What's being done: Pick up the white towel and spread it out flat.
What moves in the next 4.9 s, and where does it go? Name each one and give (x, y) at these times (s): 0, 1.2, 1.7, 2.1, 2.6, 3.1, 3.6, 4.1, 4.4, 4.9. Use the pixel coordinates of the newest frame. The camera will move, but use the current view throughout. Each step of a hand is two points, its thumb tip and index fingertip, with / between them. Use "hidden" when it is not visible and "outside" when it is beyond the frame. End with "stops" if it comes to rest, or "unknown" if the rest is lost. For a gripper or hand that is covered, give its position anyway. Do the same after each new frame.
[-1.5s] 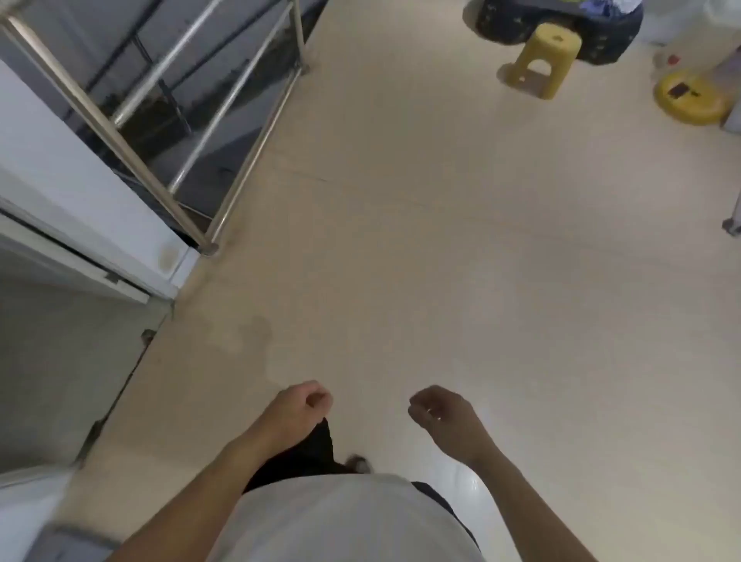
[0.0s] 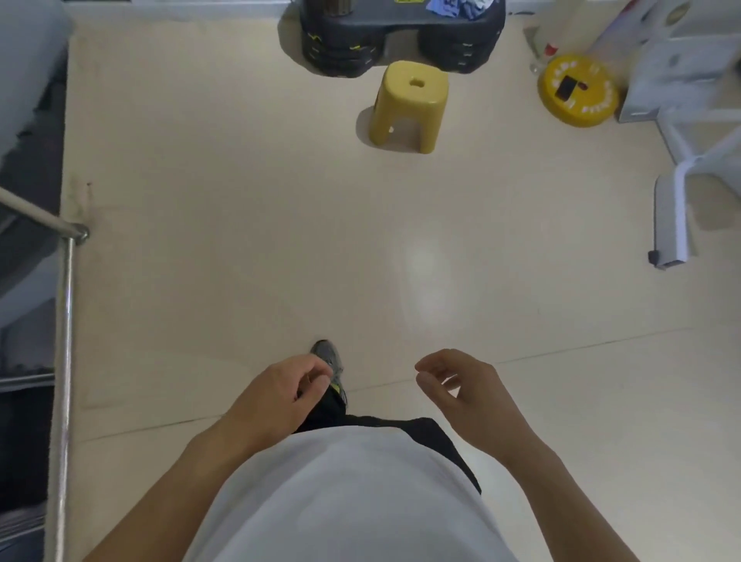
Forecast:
left hand: (323, 379)/(332, 381) outside outside outside outside outside outside outside outside outside
right hand: (420, 376)/(415, 375) outside outside outside outside outside outside outside outside outside

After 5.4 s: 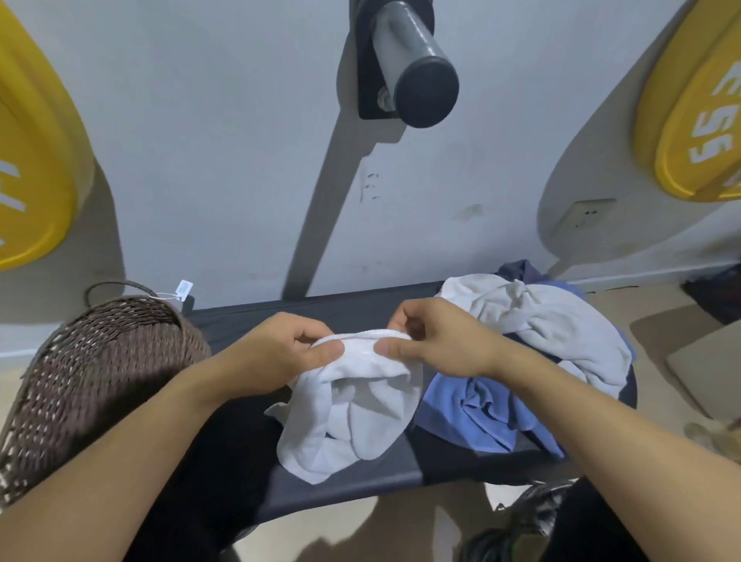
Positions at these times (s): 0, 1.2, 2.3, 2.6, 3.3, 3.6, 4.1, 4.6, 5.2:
white towel: (350, 400) (365, 398) (369, 371) (408, 383) (392, 386) (335, 382) (328, 433) (346, 409) (344, 397)
left hand: (344, 344)/(335, 364) (396, 372)/(392, 327) (327, 339)/(311, 327) (314, 418)/(304, 380) (396, 336)/(393, 338) (303, 342)/(302, 338) (321, 419)/(320, 396) (300, 348)/(296, 350) (279, 329)/(271, 332)
right hand: (376, 347)/(393, 344) (386, 338)/(390, 354) (436, 311)/(454, 323) (485, 319)/(501, 322) (437, 392)/(467, 363) (384, 347)/(402, 349) (343, 437)/(338, 393) (388, 340)/(375, 341) (403, 324)/(399, 325)

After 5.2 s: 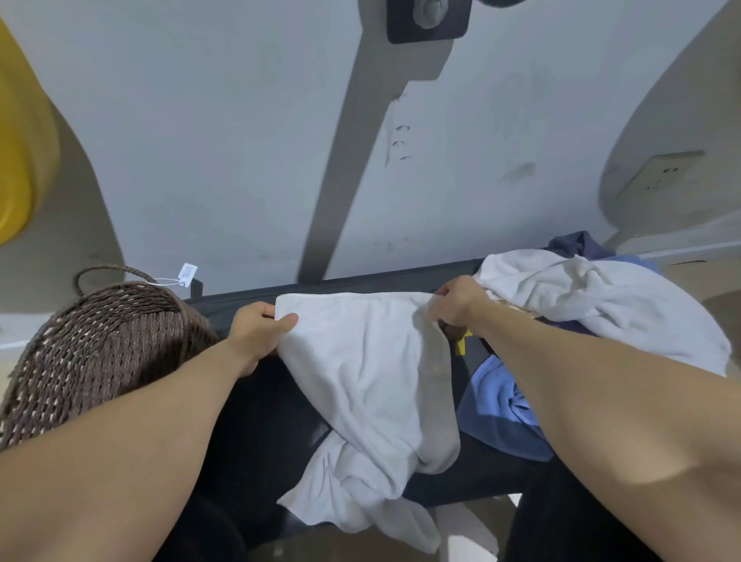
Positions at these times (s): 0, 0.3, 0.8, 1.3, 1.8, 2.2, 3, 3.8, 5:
white towel: (370, 394) (365, 392) (370, 395) (374, 405) (358, 400) (363, 387) (405, 423) (376, 435) (382, 397)
left hand: (295, 317)/(286, 321) (297, 311)/(276, 305) (348, 411)/(323, 425) (359, 364)/(349, 371) (336, 375)/(315, 378) (337, 482)/(321, 443) (328, 470)/(318, 456) (375, 519)/(325, 525) (274, 354)/(257, 393)
right hand: (438, 311)/(432, 311) (427, 283)/(443, 281) (418, 404)/(438, 394) (422, 427)/(409, 422) (373, 436)/(383, 416) (372, 451)/(370, 441) (345, 532)/(349, 462) (360, 510)/(383, 494) (464, 423)/(451, 416)

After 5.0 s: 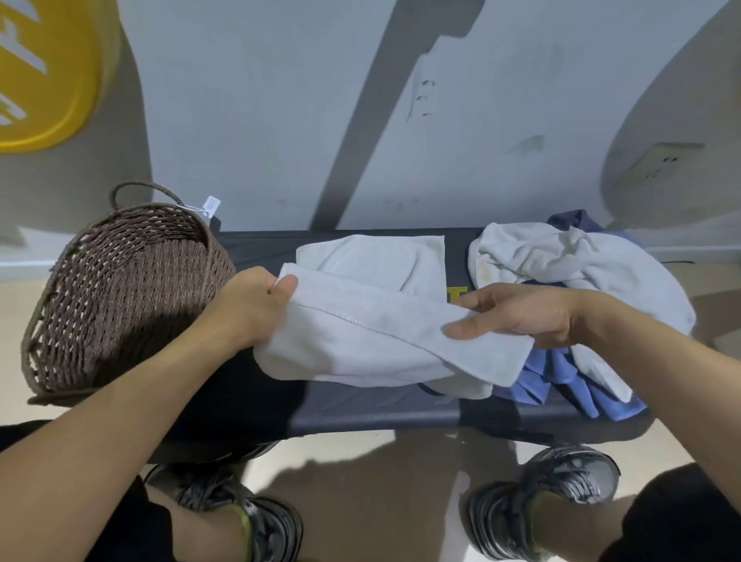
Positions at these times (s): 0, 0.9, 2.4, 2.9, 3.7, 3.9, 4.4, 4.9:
white towel: (382, 319) (379, 316) (373, 350) (369, 349) (355, 346) stops
left hand: (291, 273)/(273, 305) (321, 383)/(303, 381) (284, 423)/(289, 414) (281, 422)/(274, 426) (286, 416)/(274, 425) (276, 416)/(267, 425) (283, 426)/(264, 441) (277, 424)/(265, 432)
right hand: (452, 338)/(440, 340) (448, 381)/(460, 381) (370, 301)/(373, 301) (314, 278)/(322, 264) (291, 304)/(305, 284) (320, 307)/(317, 300) (306, 254)/(307, 254) (293, 255)/(295, 260)

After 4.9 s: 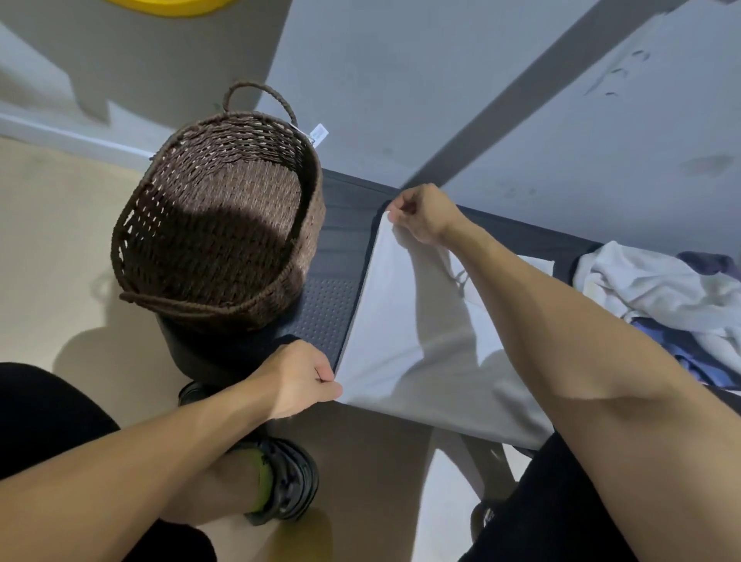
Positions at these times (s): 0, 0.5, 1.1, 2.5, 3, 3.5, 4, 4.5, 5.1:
left hand: (342, 388)/(330, 393) (345, 395)/(335, 394) (324, 393)/(311, 373) (407, 254)/(398, 236) (412, 255)/(401, 235) (411, 257)/(400, 236) (411, 255)/(400, 235) (411, 254)/(401, 233) (385, 226)/(382, 217)
right hand: (391, 214)/(392, 220) (388, 224)/(407, 224) (384, 213)/(383, 216) (481, 290)/(491, 289) (483, 286)/(489, 289) (494, 284)/(501, 286) (528, 260)/(545, 274) (520, 265)/(533, 263) (528, 255)/(533, 264)

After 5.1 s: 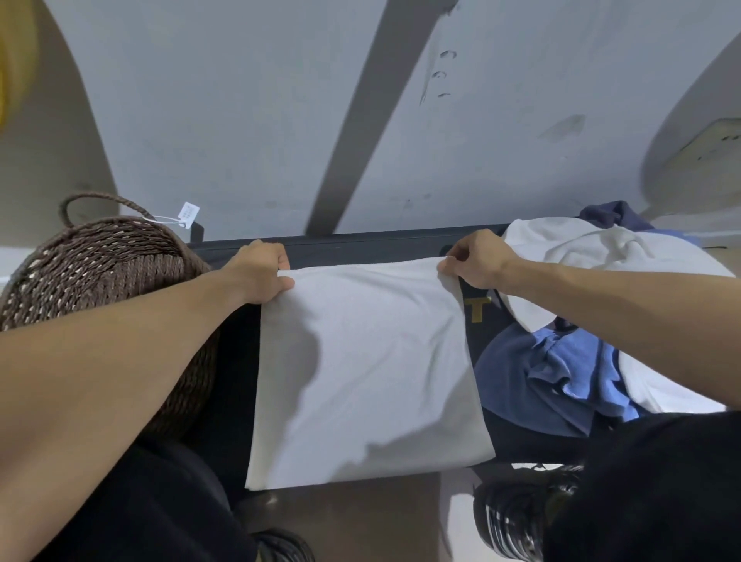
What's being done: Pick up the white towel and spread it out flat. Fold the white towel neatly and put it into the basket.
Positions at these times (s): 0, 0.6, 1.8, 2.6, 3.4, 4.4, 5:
white towel: (368, 373) (368, 365) (371, 363) (378, 362) (340, 388) (338, 387) (340, 377)
left hand: (289, 281)/(282, 273) (281, 268)/(273, 271) (428, 302)/(438, 269) (385, 356)/(351, 314) (326, 446)/(320, 403) (356, 448)/(339, 453) (339, 425)/(334, 412)
right hand: (439, 262)/(447, 269) (437, 259)/(449, 264) (476, 437)/(490, 444) (469, 395)/(511, 405) (359, 459)/(360, 393) (382, 450)/(396, 417) (405, 447)/(421, 411)

